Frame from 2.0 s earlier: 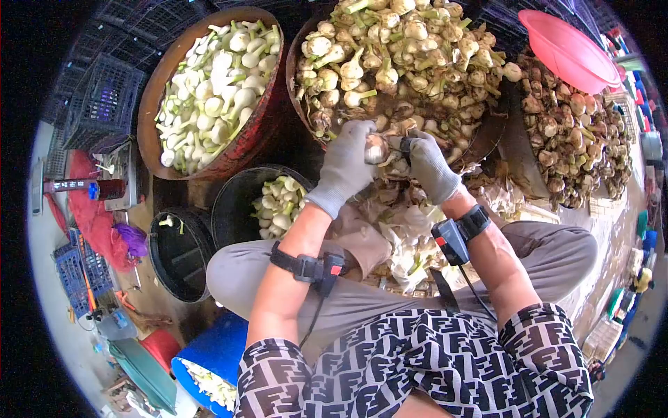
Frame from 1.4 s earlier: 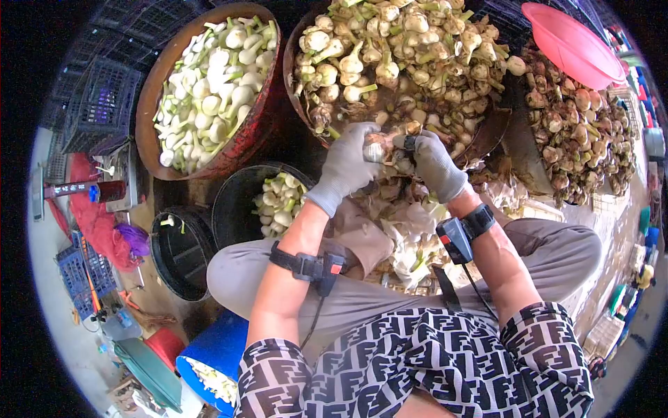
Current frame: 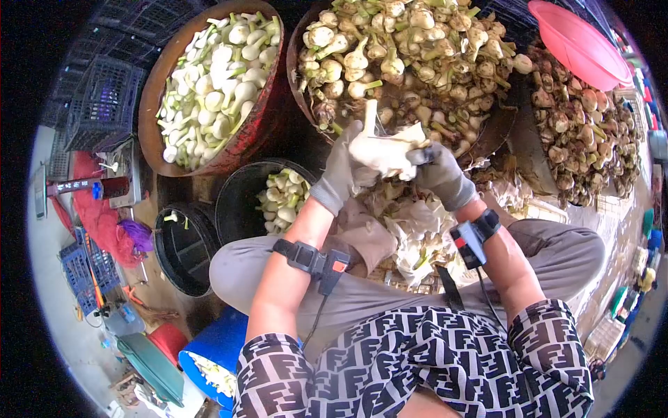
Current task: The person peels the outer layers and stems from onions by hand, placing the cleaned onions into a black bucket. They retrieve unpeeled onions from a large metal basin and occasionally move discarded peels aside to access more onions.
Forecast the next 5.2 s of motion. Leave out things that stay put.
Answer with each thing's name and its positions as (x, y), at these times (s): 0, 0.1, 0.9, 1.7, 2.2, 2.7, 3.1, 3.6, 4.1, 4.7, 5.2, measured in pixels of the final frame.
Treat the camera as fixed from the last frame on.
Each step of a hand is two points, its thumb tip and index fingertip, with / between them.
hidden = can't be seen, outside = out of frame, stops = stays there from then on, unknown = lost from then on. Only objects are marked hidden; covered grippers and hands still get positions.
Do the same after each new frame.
pinkish-white onion bulb with stem: (366, 147) (367, 147) (376, 139) (397, 157) (391, 144) (355, 143) (359, 170) (336, 147) (357, 156) (378, 152) (216, 91)
small dark-handled knife: (420, 155) (421, 154) hidden (422, 150) (424, 146) (426, 170) (397, 165) (408, 183) (394, 150) (397, 171) (404, 158)
left hand: (353, 119)/(379, 130) (353, 118)/(380, 131) (361, 122)/(362, 121) (392, 143)/(391, 143) (373, 119)/(378, 123) (328, 115)/(348, 119) (361, 122)/(378, 134) (326, 116)/(339, 129) (348, 125)/(364, 134) (349, 123)/(362, 129) (286, 90)/(313, 83)
right hand: (404, 164)/(403, 160) (408, 166)/(406, 162) (454, 182)/(443, 169) (422, 155)/(424, 145) (413, 140)/(415, 135) (422, 165)/(413, 149) (381, 169)/(376, 157) (389, 187)/(386, 179) (387, 149)/(383, 141) (387, 176)/(388, 173) (415, 134)/(402, 130)

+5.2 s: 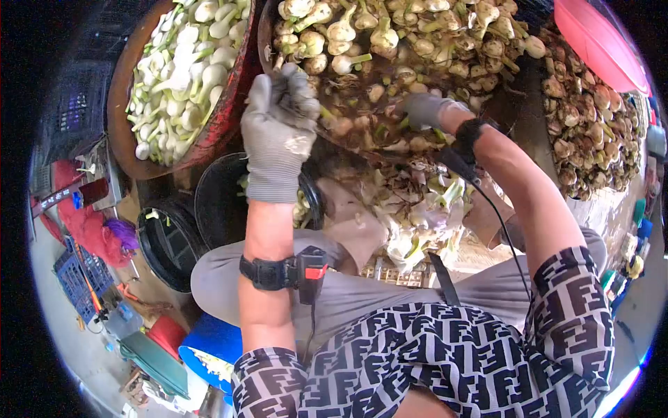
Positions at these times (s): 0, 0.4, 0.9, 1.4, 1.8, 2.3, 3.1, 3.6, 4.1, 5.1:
onion bulb with long green stem: hidden (393, 116) (388, 136) (384, 139) (392, 147) (369, 131) (372, 136) (356, 127) (325, 107) hidden
small dark-handled knife: (400, 158) (407, 146) (416, 132) hidden hidden hidden hidden hidden hidden hidden
left hand: (250, 81)/(285, 69) (327, 84)/(329, 76) (392, 157)/(381, 111) (405, 163)/(387, 118) (406, 167)/(393, 129) (343, 104)/(382, 131) (372, 123)/(360, 118) (317, 110)/(330, 93) (297, 100)/(299, 96) (325, 82)/(335, 79)
right hand: (409, 117)/(395, 111) (415, 113)/(412, 111) (405, 119)/(399, 118) (402, 129)/(405, 131) (407, 132)/(405, 134) (412, 142)/(403, 128) (419, 149)/(417, 148) (495, 174)/(501, 168) (467, 242)/(463, 227) (437, 123)/(435, 120)

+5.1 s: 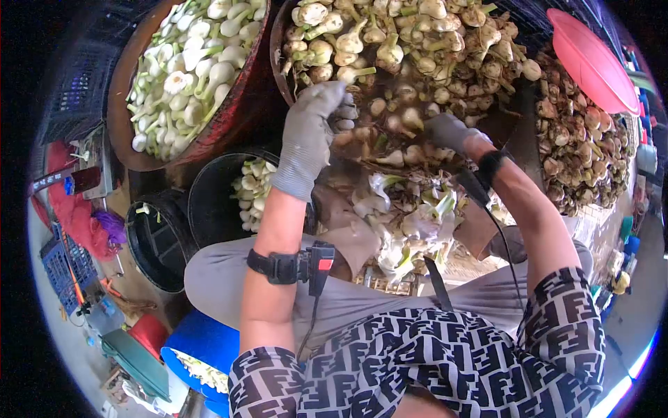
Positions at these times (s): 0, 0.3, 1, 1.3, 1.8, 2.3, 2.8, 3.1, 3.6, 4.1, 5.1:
large onion bulb with thick stem: hidden (420, 158) (402, 166) (396, 164) (397, 166) (397, 167) (393, 169) (371, 144) (390, 152) (388, 155) (393, 163)
small dark-handled knife: hidden hidden (430, 160) (427, 160) (423, 160) (425, 160) (424, 157) (423, 164) (421, 154) (424, 161) (429, 174)
left hand: (340, 90)/(347, 88) (410, 168)/(398, 115) (413, 181)/(397, 133) (408, 178)/(397, 138) (407, 179)/(401, 141) (405, 179)/(401, 144) (401, 170)/(395, 144) (348, 111)/(386, 127) (377, 119)/(392, 126) (387, 131)/(392, 134) (382, 124)/(374, 124)
right hand: (434, 138)/(432, 135) (455, 148)/(448, 135) (419, 154)/(414, 149) (415, 154)/(410, 148) (412, 155)/(410, 153) (412, 153)/(410, 155) (412, 161)/(409, 159) (418, 159)/(416, 148) (410, 154)/(400, 141) (406, 153)/(405, 143) (418, 169)/(411, 155)

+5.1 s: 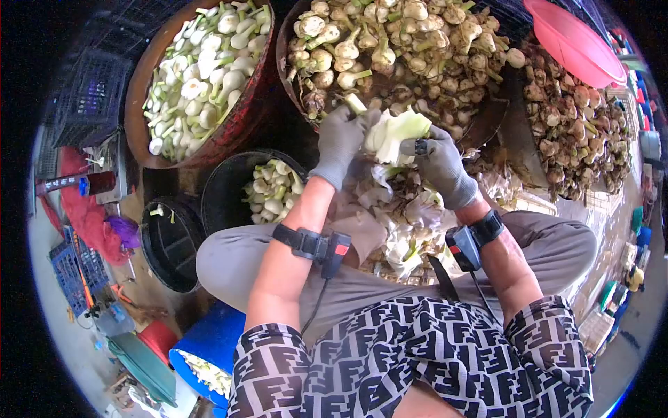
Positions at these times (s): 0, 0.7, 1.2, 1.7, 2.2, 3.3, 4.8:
large onion bulb with thick stem: (382, 134) (392, 131) (407, 140) (390, 140) (377, 147) (218, 67) (218, 67)
small dark-handled knife: (419, 147) (422, 134) (433, 135) (420, 152) (405, 173) hidden (423, 123)
left hand: (374, 108)/(368, 111) (391, 122)/(383, 116) (403, 136)/(399, 127) (368, 115)/(376, 115) (366, 118)/(372, 119) (293, 65)/(317, 64) (390, 116)/(393, 108)
right hand: (408, 143)/(401, 132) (417, 134)/(417, 118) (432, 137)/(437, 124) (421, 153)/(412, 128) (401, 173)/(395, 169) (433, 135)/(429, 132) (412, 128)/(404, 124)

